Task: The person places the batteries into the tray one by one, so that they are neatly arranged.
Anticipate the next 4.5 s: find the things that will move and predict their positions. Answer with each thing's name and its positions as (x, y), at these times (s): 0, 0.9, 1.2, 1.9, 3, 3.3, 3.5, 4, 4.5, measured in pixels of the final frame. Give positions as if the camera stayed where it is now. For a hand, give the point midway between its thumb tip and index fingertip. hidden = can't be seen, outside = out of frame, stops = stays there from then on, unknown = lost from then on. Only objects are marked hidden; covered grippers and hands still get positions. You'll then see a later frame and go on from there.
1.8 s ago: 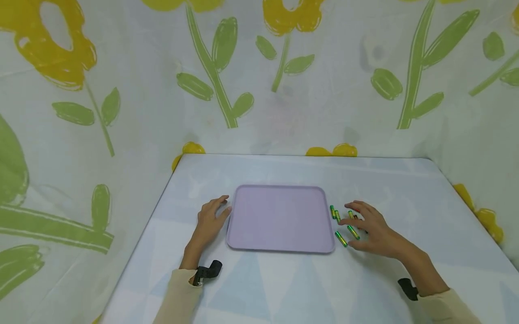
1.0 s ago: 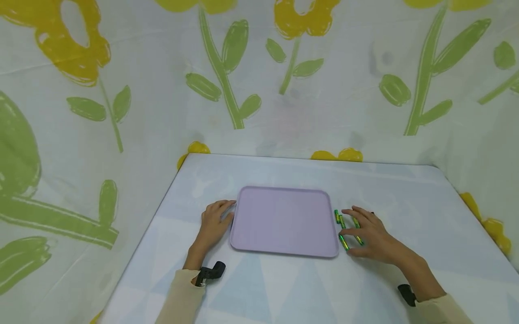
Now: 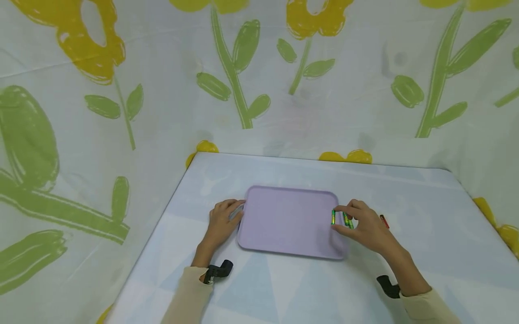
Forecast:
green and yellow battery: (333, 218) (302, 215) (294, 214) (277, 212) (259, 209) (253, 208) (251, 202) (250, 204) (248, 207)
right hand: (333, 222) (300, 220) (292, 218) (275, 217) (256, 213) (250, 211) (249, 206) (247, 208) (246, 211)

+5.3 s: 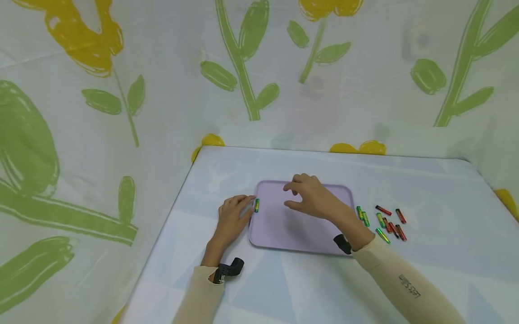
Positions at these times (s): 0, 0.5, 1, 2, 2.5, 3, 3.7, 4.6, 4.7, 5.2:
green and yellow battery: (383, 236) (383, 236) (383, 236) (381, 230) (363, 218) (341, 209) (309, 205) (282, 205) (279, 204) (270, 204)
right hand: (284, 200) (337, 212) (375, 227) (381, 232) (361, 223) (339, 213) (307, 208) (279, 208) (276, 207) (267, 207)

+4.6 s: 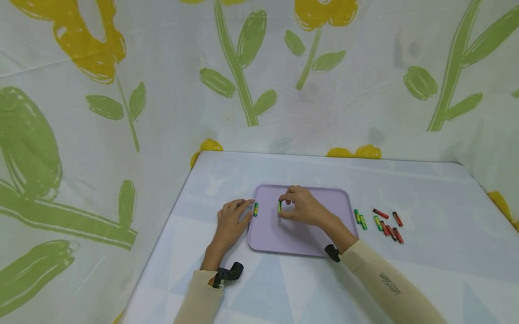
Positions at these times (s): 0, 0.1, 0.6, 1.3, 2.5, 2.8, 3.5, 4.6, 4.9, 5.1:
green and yellow battery: (280, 208) (276, 206) (268, 207) (260, 209) stops
green and yellow battery: (362, 222) (362, 222) (362, 222) (362, 222) (362, 222) (362, 222) (362, 222) (363, 217) (352, 214) (346, 213)
right hand: (277, 210) (274, 210) (265, 210) (259, 212) (292, 212) (325, 213) (363, 217) (361, 221) (352, 218) (344, 216)

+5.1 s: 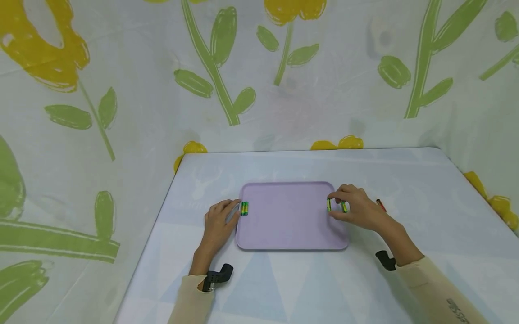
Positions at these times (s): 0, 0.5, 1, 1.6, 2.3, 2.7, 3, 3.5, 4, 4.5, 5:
green and yellow battery: (329, 206) (311, 205) (295, 206) (277, 206) (261, 207) (257, 207) (254, 207) stops
right hand: (329, 209) (311, 208) (293, 209) (276, 209) (259, 210) (255, 210) (252, 210) (248, 211) (258, 203) (299, 202) (336, 204)

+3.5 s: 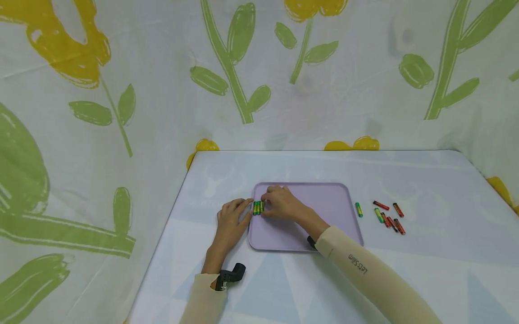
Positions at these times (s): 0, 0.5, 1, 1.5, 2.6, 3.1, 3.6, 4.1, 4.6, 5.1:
green and yellow battery: (359, 210) (359, 210) (359, 210) (359, 210) (360, 210) (353, 208) (331, 206) (310, 206) (297, 207) (285, 208)
right hand: (260, 210) (271, 202) (313, 203) (352, 206) (360, 214) (352, 212) (331, 209) (308, 210) (294, 212) (283, 212)

